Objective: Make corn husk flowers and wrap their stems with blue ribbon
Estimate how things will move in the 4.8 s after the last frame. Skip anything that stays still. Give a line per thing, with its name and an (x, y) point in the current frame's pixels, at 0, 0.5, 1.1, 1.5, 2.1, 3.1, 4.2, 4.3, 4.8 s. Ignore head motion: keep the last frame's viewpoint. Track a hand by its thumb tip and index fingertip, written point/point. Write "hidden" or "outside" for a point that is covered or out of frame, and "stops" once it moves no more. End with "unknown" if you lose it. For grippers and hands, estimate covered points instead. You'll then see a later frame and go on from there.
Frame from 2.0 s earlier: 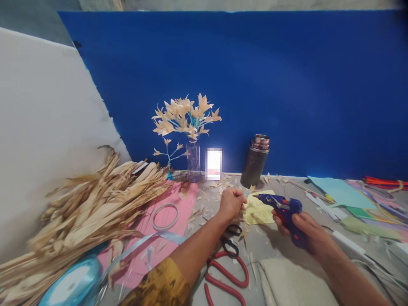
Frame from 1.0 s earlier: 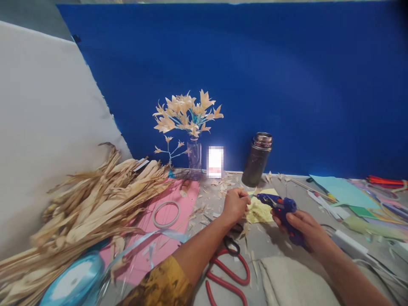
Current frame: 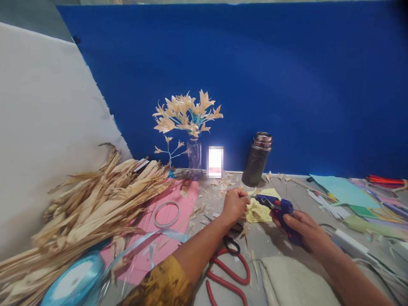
blue hot glue gun: (280, 209) (281, 209) (287, 209) (272, 222) (280, 226) stops
corn husk flower on stem: (252, 192) (253, 192) (250, 189) (261, 188) (282, 205) (286, 206) stops
light blue ribbon strip: (161, 232) (161, 232) (160, 232) (161, 232) (167, 232) stops
left hand: (248, 201)/(249, 201) (248, 201)/(250, 201) (246, 196)/(245, 197) (262, 197)/(253, 198) (283, 214)/(272, 213) (286, 214)/(277, 216) (281, 217)/(275, 213) (282, 218)/(277, 214) (289, 213)/(279, 216)
right hand: (282, 216)/(273, 222) (281, 216)/(274, 223) (284, 218)/(277, 219) (277, 221)/(276, 220) (284, 206)/(285, 214) (288, 206)/(282, 207) (285, 211)/(279, 209) (285, 211)/(281, 211) (294, 206)/(286, 205)

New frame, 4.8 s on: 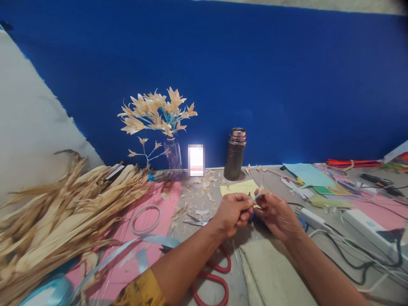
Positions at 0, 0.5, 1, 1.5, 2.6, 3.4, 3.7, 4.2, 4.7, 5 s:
blue hot glue gun: (252, 216) (252, 216) (252, 216) (252, 216) (252, 216) (252, 213) (255, 208) (272, 193) (260, 197) (259, 197)
corn husk flower on stem: (259, 194) (258, 193) (260, 194) (261, 195) (258, 193) (226, 187) (224, 191) (228, 184) (235, 184) (236, 184)
left hand: (259, 202)/(253, 205) (256, 200)/(250, 203) (256, 196)/(249, 204) (260, 202)/(252, 204) (254, 198)/(250, 203) (228, 189)/(225, 192) (227, 190)/(223, 193) (226, 189)/(224, 194) (231, 191)/(228, 195) (231, 191)/(229, 195)
right hand: (264, 195)/(259, 195) (256, 198)/(254, 198) (258, 197)/(255, 197) (260, 198)/(258, 200) (257, 194)/(257, 200) (257, 221)/(257, 216) (259, 214)/(258, 214) (273, 196)/(265, 200) (258, 203)/(254, 210) (257, 202)/(255, 211)

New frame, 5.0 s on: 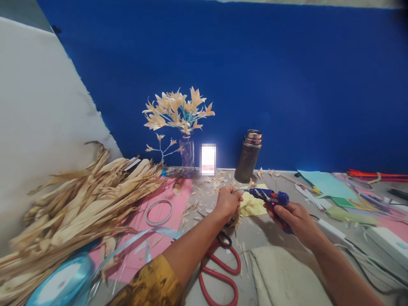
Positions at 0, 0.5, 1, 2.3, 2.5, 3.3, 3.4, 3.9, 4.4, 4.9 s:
blue hot glue gun: (274, 201) (274, 201) (273, 201) (277, 221) stops
corn husk flower on stem: (249, 186) (248, 186) (248, 186) (282, 200) (282, 199) (280, 199) (282, 199) (277, 199) (284, 199) (271, 184)
light blue ribbon strip: (156, 229) (156, 230) (156, 229) (160, 230) (161, 229) (163, 228) stops
left hand: (243, 193)/(242, 197) (242, 192)/(241, 196) (242, 192)/(241, 196) (277, 208)/(268, 214) (277, 203)/(268, 210) (277, 211)/(275, 216) (277, 209)/(275, 217) (273, 208)/(273, 217) (277, 208)/(273, 214) (270, 201)/(263, 207)
right hand: (272, 206)/(268, 215) (271, 205)/(268, 216) (271, 207)/(271, 220) (280, 204)/(272, 199) (281, 201)/(280, 202) (282, 199)/(275, 200) (281, 198)/(276, 200) (285, 195)/(277, 197) (282, 197)/(283, 203) (286, 197)/(276, 189)

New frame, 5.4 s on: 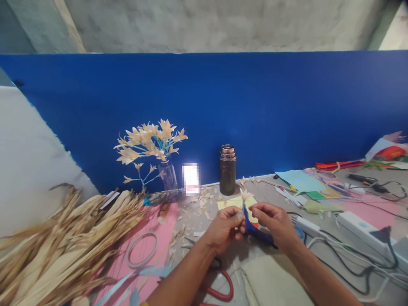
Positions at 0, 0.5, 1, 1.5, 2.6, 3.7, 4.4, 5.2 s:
blue hot glue gun: (252, 231) (252, 231) (252, 231) (247, 226) (246, 213) (247, 211) (246, 226) (250, 230)
corn husk flower on stem: (244, 196) (257, 205) (250, 198) (225, 196) (230, 196) (230, 197) (235, 194) (259, 208)
left hand: (247, 216)/(242, 220) (252, 218)/(249, 223) (240, 211)/(236, 214) (225, 205)/(218, 208) (225, 209)/(222, 212) (225, 207)/(222, 212) (233, 209)/(229, 214) (251, 223)/(250, 230)
right hand: (252, 209)/(249, 213) (253, 207)/(255, 214) (255, 206)/(252, 207) (254, 238)/(254, 229) (246, 218)/(249, 228) (247, 216)/(250, 229) (252, 227)/(250, 219) (253, 206)/(261, 215)

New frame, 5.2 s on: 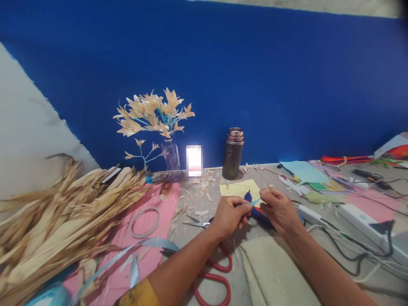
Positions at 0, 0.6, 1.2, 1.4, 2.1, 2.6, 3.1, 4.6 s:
blue hot glue gun: (256, 213) (256, 213) (256, 213) (256, 213) (256, 213) (250, 208) (254, 202) (253, 196)
corn husk flower on stem: (265, 193) (264, 193) (264, 192) (260, 189) (263, 190) (231, 178) (230, 179) (235, 179)
left hand: (254, 206)/(253, 213) (255, 205)/(251, 211) (255, 207)/(250, 212) (253, 207)/(248, 211) (247, 206)/(242, 208) (220, 195)/(221, 196) (224, 192)/(224, 194) (226, 197)/(226, 199)
right hand: (259, 191)/(265, 199) (260, 193)/(259, 197) (263, 188)/(260, 194) (262, 192)/(255, 190) (261, 190)/(256, 190) (256, 218)/(256, 209) (259, 209)/(260, 210) (252, 199)/(253, 214)

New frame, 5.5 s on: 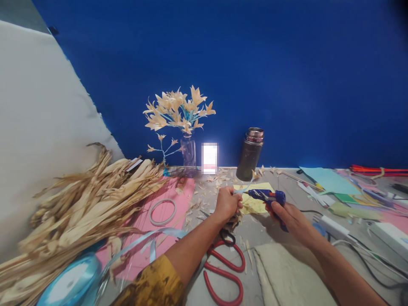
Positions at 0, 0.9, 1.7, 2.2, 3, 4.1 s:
blue hot glue gun: (272, 200) (273, 215) stops
corn husk flower on stem: (252, 180) (274, 186) (289, 197) (285, 195) (279, 190) (286, 195)
left hand: (241, 196)/(241, 199) (265, 205)/(259, 210) (268, 211)/(268, 220) (272, 220)/(271, 221) (266, 207)/(267, 215) (271, 215)/(263, 213)
right hand: (269, 202)/(273, 222) (277, 200)/(268, 194) (283, 192)/(288, 202) (289, 196)/(277, 193) (290, 188)/(281, 191) (287, 192)/(280, 192)

